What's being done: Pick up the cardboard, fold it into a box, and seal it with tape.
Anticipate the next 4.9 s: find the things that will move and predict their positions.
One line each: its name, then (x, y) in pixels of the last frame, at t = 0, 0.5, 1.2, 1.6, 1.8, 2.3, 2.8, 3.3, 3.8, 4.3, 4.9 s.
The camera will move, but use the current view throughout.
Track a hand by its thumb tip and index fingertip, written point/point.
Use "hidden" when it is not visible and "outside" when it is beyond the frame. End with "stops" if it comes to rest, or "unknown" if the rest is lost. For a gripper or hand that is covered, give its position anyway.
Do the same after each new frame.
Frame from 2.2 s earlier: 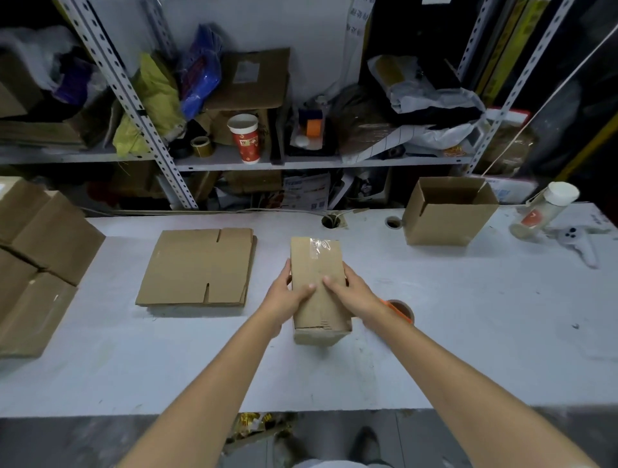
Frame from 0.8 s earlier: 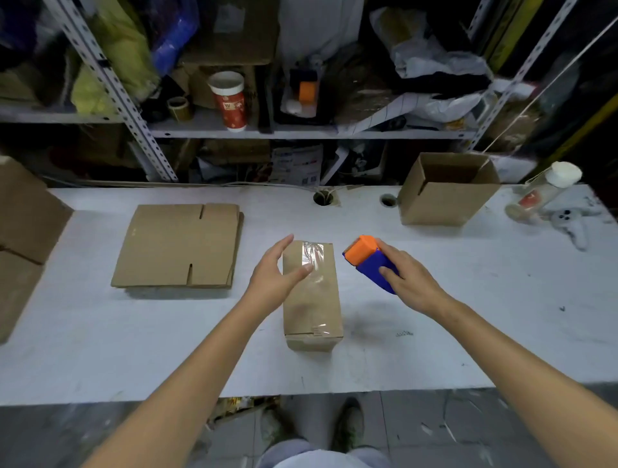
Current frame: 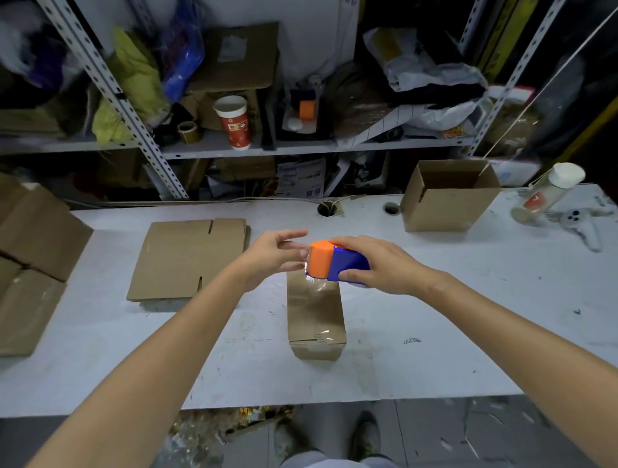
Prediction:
orange and blue tape dispenser: (337, 263) (334, 260) (328, 249) (335, 262) (347, 263) (377, 255) (374, 252) (372, 240) (364, 246) (391, 251) (344, 264)
left hand: (308, 253)/(308, 232) (302, 251)/(304, 252) (298, 240)/(300, 241) (298, 246)/(301, 247) (287, 249)/(289, 249) (270, 249)/(269, 237) (271, 251)/(271, 250) (270, 244)/(272, 245) (282, 251)/(285, 256) (296, 258)/(291, 252) (299, 268)/(296, 262)
right hand: (339, 271)/(330, 238) (328, 269)/(319, 238) (339, 274)/(322, 225) (334, 280)/(319, 237) (344, 275)/(323, 239) (376, 268)/(356, 237) (374, 265)/(353, 235) (360, 255)/(353, 229) (353, 260)/(348, 237) (382, 266)/(375, 244) (344, 277)/(348, 261)

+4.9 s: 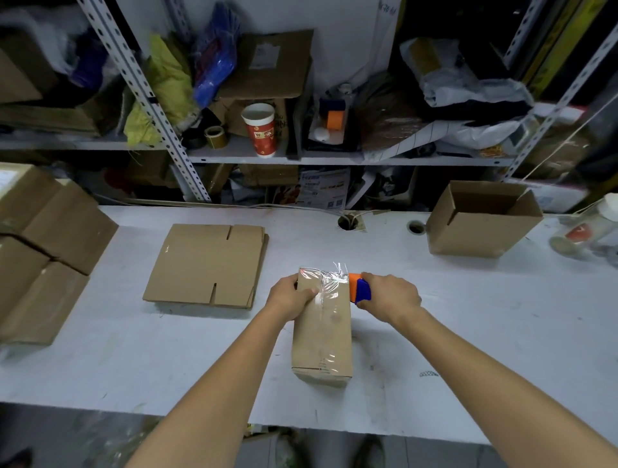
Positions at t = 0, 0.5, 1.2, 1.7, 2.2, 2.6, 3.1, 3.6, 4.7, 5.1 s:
small brown cardboard box: (323, 325) (323, 329) (320, 296) (332, 290) (339, 276) (341, 280) (346, 278) (340, 276) (336, 267) (336, 230)
orange and blue tape dispenser: (362, 290) (404, 333) (409, 343) stops
left hand: (315, 287)/(312, 280) (316, 290)/(315, 280) (304, 258)/(307, 246) (308, 256)/(310, 272) (308, 254)/(317, 255) (321, 266)/(329, 270) (325, 270)/(330, 268) (322, 266)/(327, 260) (309, 222)/(278, 211) (294, 236)/(294, 253)
right hand: (361, 300)/(367, 283) (399, 348)/(408, 310) (323, 258)/(332, 243) (331, 275)/(348, 241) (364, 258)/(353, 247) (357, 265)/(354, 248) (370, 266)/(360, 267) (360, 260)/(351, 269) (359, 263)/(374, 222) (368, 247)/(390, 204)

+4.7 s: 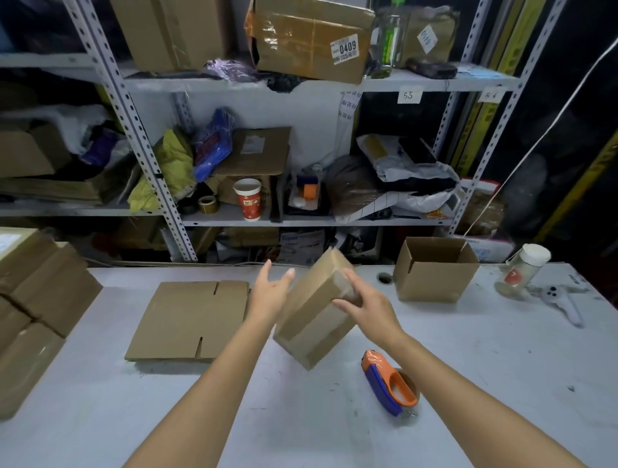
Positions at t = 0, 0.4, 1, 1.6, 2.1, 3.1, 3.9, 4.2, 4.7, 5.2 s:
small brown cardboard box: (317, 309) (316, 277) (328, 270) (330, 286) (378, 302) (430, 299) (442, 297) stops
small brown cardboard box: (188, 320) (188, 320) (188, 320) (188, 320) (188, 320) (188, 320) (188, 320) (188, 320) (188, 320) (201, 322)
left hand: (293, 268)/(267, 261) (281, 280)/(281, 296) (293, 294)/(275, 267) (307, 263)/(304, 270) (363, 285)/(354, 276) (440, 292)/(421, 275) (384, 346)/(382, 337) (286, 393)/(285, 380) (204, 349)/(202, 342) (163, 314)/(147, 307)
right hand: (335, 300)/(345, 267) (342, 286)/(356, 252) (348, 273)/(357, 268) (360, 301)/(371, 280) (422, 288)/(423, 281) (478, 286)/(487, 277) (456, 362)/(451, 354) (364, 393)/(363, 381) (256, 342)/(264, 329) (217, 317)/(252, 300)

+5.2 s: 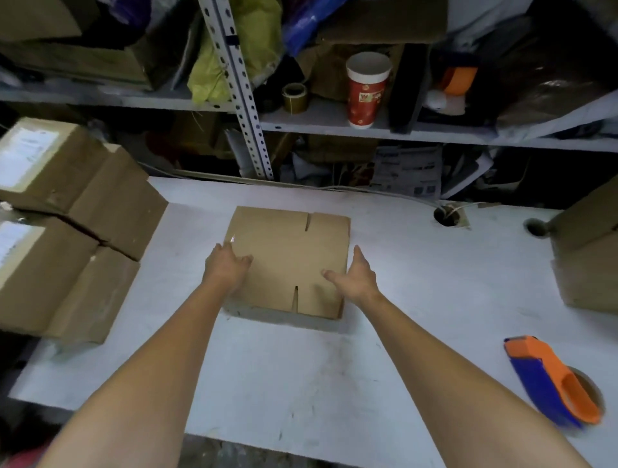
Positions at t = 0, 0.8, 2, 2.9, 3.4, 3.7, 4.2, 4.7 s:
orange and blue tape dispenser: (552, 383) (552, 383) (552, 383) (552, 383) (552, 383) (552, 383) (552, 383) (534, 371)
small brown cardboard box: (288, 261) (311, 250) (443, 327) (441, 340) (436, 339) (444, 341) (466, 352) (476, 356)
left hand: (250, 255)/(228, 242) (278, 245)/(258, 220) (417, 328)/(411, 315) (425, 294)/(369, 274) (407, 317)/(389, 293) (414, 317)/(395, 291) (433, 321)/(404, 295) (434, 325)/(435, 318)
right hand: (320, 268)/(359, 245) (327, 263)/(367, 222) (500, 326)/(508, 309) (492, 354)/(500, 314) (489, 346)/(512, 309) (522, 323)/(520, 306) (541, 341)/(539, 320) (573, 366)/(560, 379)

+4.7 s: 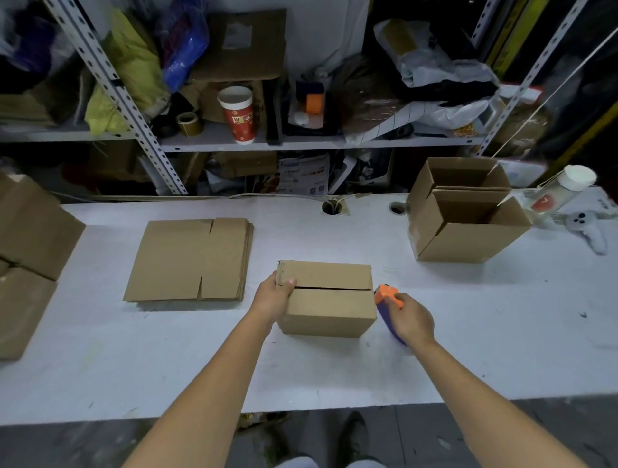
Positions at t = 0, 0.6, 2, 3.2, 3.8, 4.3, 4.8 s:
orange and blue tape dispenser: (391, 311) (402, 297) (327, 278) (340, 282) stops
small brown cardboard box: (326, 298) (326, 299) (328, 313) stops
left hand: (290, 279)/(294, 275) (291, 279)/(292, 277) (283, 265)/(282, 256) (247, 300)/(234, 282) (246, 296)/(251, 294) (245, 293)/(252, 292) (252, 299)/(255, 291)
right hand: (392, 293)/(391, 306) (403, 305)/(412, 279) (316, 279)/(310, 260) (320, 287)/(317, 266) (320, 290)/(317, 267) stops

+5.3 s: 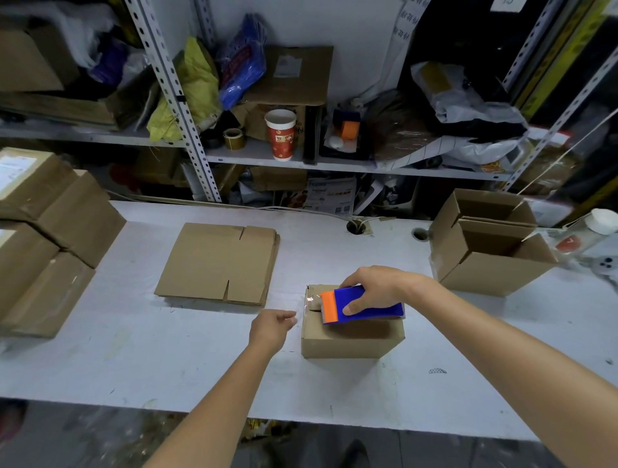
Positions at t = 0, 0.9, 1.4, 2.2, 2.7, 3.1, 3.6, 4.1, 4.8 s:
orange and blue tape dispenser: (360, 305) (369, 306) (457, 319) (435, 332) (439, 331) (442, 302) (377, 286) (366, 277) (402, 278)
small brown cardboard box: (351, 327) (354, 329) (361, 324) (359, 324) (358, 325) (324, 312) (333, 317) stops
left hand: (294, 319)/(295, 314) (316, 307)/(317, 312) (322, 308)/(326, 312) (326, 308)/(304, 291) (365, 307)/(361, 271) (325, 295)/(317, 279) (329, 287)/(307, 261) (327, 266)/(333, 269) (294, 258)/(295, 257)
right hand: (343, 307)/(340, 285) (351, 310)/(350, 289) (442, 323)/(438, 298) (416, 326)/(423, 311) (420, 328)/(428, 306) (430, 295)/(435, 276) (369, 290)/(365, 262) (358, 280)/(352, 252) (389, 280)/(381, 256)

